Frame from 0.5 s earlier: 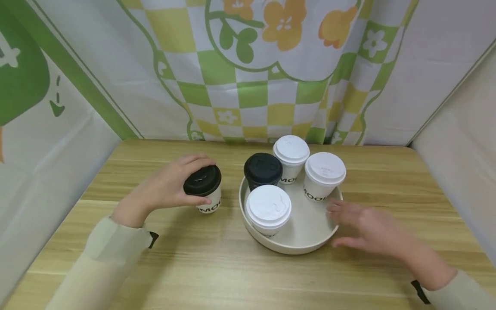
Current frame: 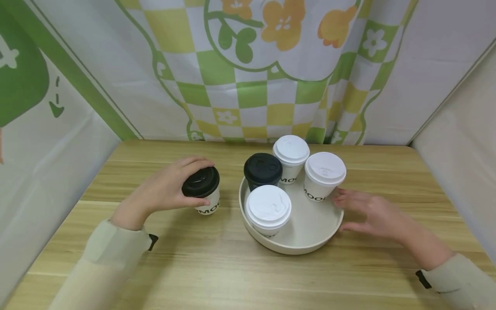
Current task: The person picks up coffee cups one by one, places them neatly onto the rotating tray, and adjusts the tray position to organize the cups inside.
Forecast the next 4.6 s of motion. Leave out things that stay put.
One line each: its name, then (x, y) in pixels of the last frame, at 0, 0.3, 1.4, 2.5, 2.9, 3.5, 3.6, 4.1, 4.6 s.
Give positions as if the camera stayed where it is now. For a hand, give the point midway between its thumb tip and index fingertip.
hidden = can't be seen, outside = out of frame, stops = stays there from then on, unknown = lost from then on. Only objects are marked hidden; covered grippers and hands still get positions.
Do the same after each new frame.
white paper cup with black lid: (202, 189) (201, 189) hidden (209, 201) (215, 208) (236, 223) (241, 225) (274, 239) (303, 234)

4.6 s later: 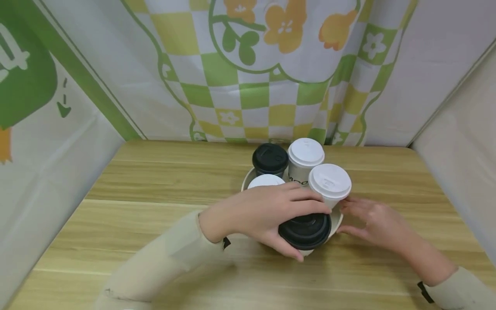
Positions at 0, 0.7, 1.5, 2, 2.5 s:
white paper cup with black lid: (305, 231) (306, 216) (305, 221) stops
left hand: (307, 233) (309, 215) (306, 223) stops

